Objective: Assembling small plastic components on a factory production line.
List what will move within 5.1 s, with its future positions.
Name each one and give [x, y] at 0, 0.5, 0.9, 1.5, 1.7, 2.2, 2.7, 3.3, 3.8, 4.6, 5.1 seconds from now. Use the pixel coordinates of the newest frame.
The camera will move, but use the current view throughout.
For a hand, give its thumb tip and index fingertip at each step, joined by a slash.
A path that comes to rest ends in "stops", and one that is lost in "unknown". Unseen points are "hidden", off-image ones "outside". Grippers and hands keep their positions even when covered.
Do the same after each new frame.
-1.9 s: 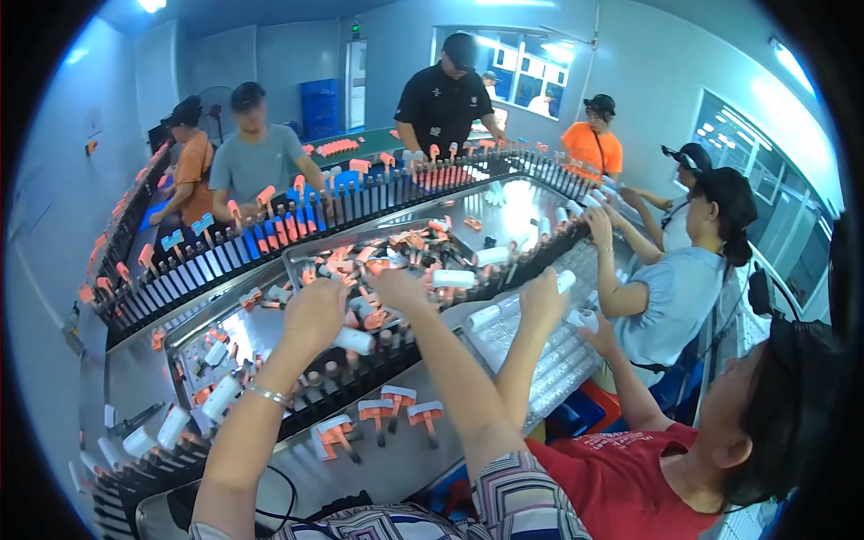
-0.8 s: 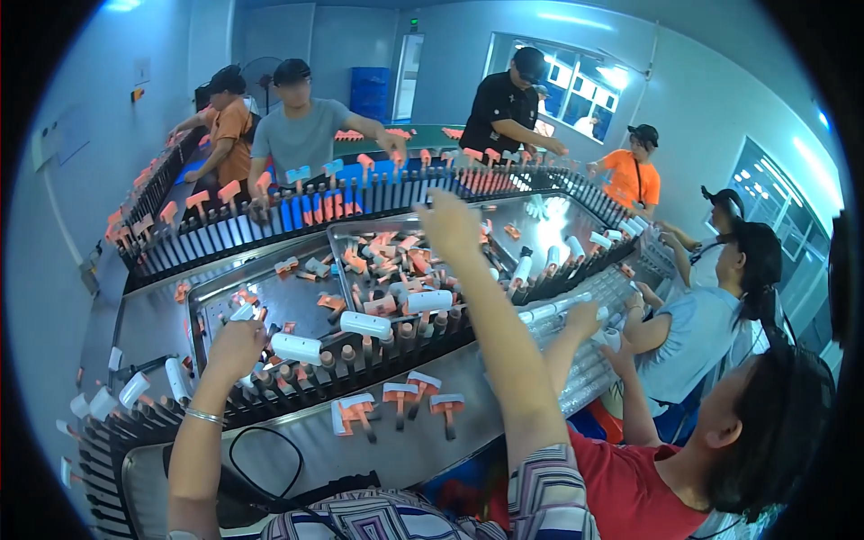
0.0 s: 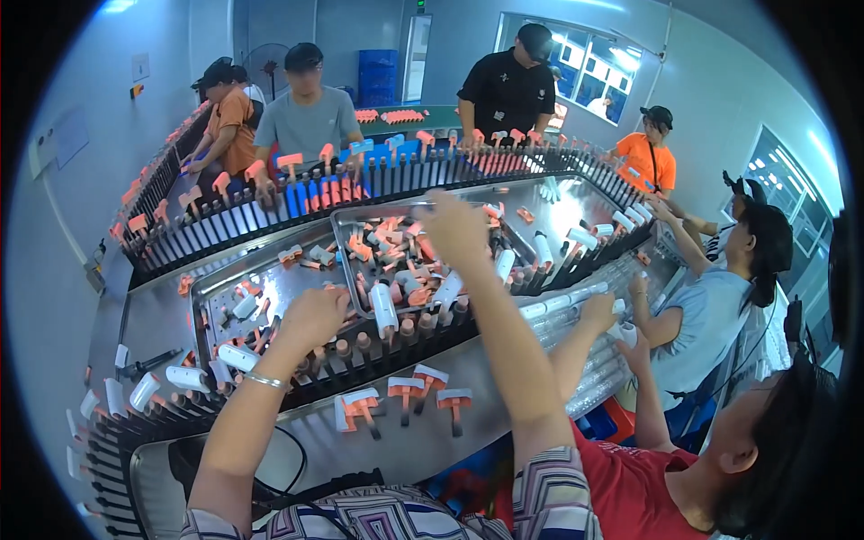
left hand: [345, 295]/[335, 307] [385, 264]/[380, 254] [353, 301]/[345, 302] [402, 299]/[391, 296] [380, 301]/[367, 301] [395, 265]/[393, 248] [403, 301]/[382, 314] [287, 330]/[280, 326] [377, 298]/[360, 313] [401, 294]/[391, 294] [369, 270]/[363, 265]
right hand: [415, 214]/[430, 200] [408, 261]/[418, 259] [478, 188]/[488, 180] [425, 262]/[430, 259] [445, 222]/[454, 215] [484, 258]/[477, 252] [408, 273]/[417, 272] [448, 248]/[460, 239] [395, 253]/[409, 245] [426, 228]/[434, 226] [445, 244]/[457, 249]

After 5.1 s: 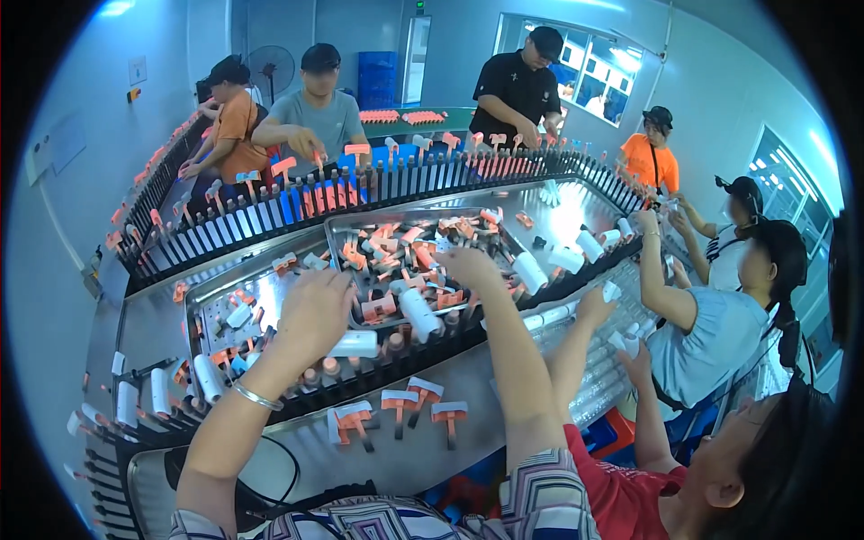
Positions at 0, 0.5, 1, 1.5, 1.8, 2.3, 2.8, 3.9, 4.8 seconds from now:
orange plastic T-shaped holder: hidden hidden hidden [381, 315] [326, 316] hidden hidden hidden hidden
left hand: [349, 293]/[344, 287] [378, 320]/[362, 323] [410, 286]/[411, 273] [384, 333]/[376, 331] [320, 352]/[312, 347] [294, 303]/[294, 287] [304, 338]/[298, 341] [320, 312]/[318, 287] [239, 371]/[239, 370]
right hand: [436, 258]/[450, 262] [475, 185]/[485, 183] [454, 271]/[457, 274] [384, 302]/[392, 293] [328, 308]/[340, 297] [373, 283]/[391, 282] [426, 229]/[443, 222] [428, 280]/[438, 280] [247, 350]/[264, 348]

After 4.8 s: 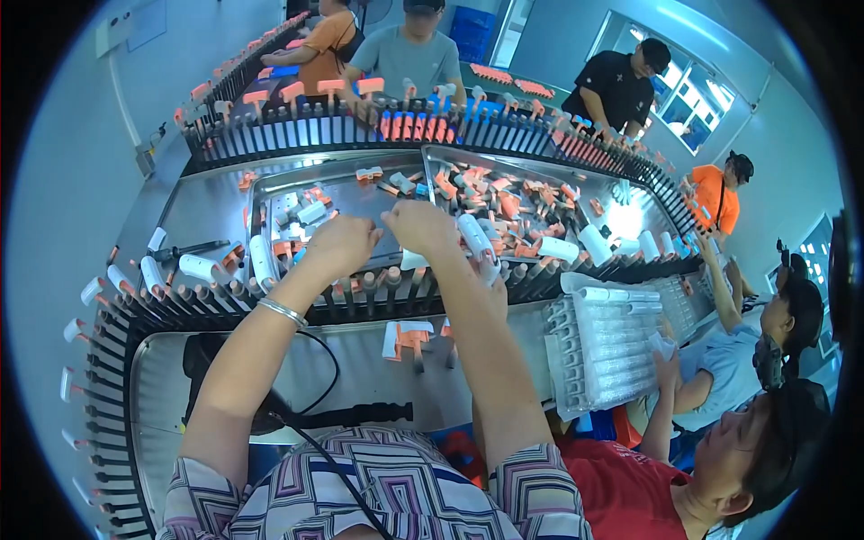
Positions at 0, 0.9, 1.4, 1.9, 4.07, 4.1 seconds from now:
left hand: [378, 232]/[368, 235] [284, 210]/[283, 195] [283, 239]/[275, 238] [375, 229]/[358, 232] [515, 213]/[494, 213] [511, 220]/[485, 223]
right hand: [388, 216]/[400, 222] [374, 223]/[391, 222] [442, 149]/[453, 152] [394, 206]/[409, 206] [512, 206]/[512, 209] [508, 205]/[507, 206]

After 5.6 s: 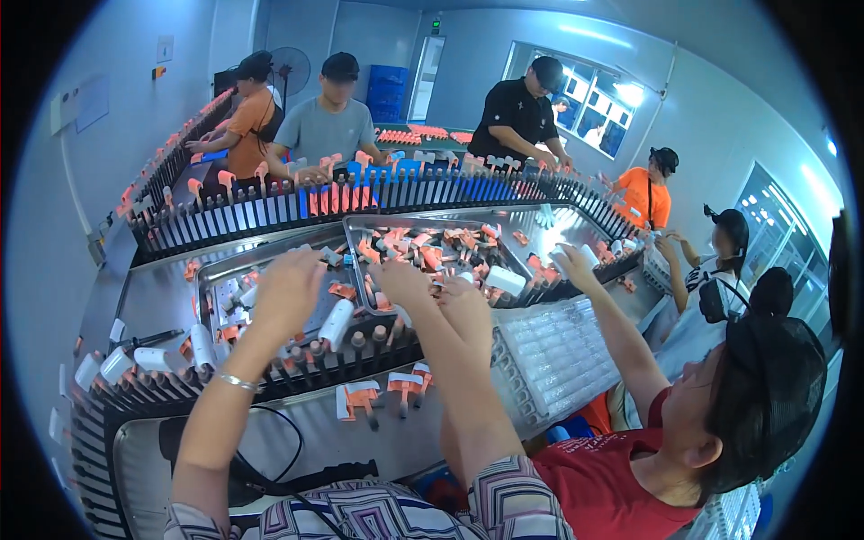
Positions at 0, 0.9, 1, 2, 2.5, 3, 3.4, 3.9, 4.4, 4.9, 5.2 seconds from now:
left hand: [316, 269]/[315, 256] [341, 269]/[335, 264] [355, 276]/[345, 276] [261, 298]/[254, 314] [189, 313]/[187, 324] [131, 312]/[132, 302] [140, 322]/[142, 321] [132, 318]/[131, 315] [173, 317]/[171, 326] [198, 301]/[198, 295] [198, 325]/[194, 334]
right hand: [370, 269]/[385, 278] [365, 269]/[379, 274] [356, 267]/[368, 276] [292, 274]/[302, 272] [317, 260]/[330, 258] [234, 262]/[243, 254] [221, 307]/[237, 304] [237, 316]/[252, 311] [236, 298]/[245, 286] [255, 266]/[264, 256] [255, 299]/[265, 290]

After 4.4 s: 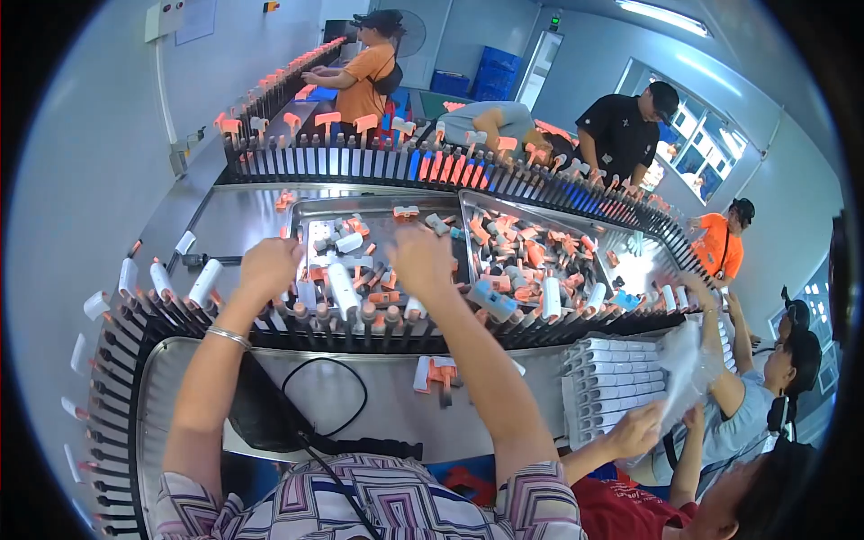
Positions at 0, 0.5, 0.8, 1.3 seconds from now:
left hand: [304, 247]/[292, 255] [359, 238]/[354, 231] [332, 263]/[320, 270] [388, 222]/[381, 204]
right hand: [389, 246]/[400, 235] [430, 219]/[438, 212] [407, 251]/[416, 245] [612, 247]/[616, 248]

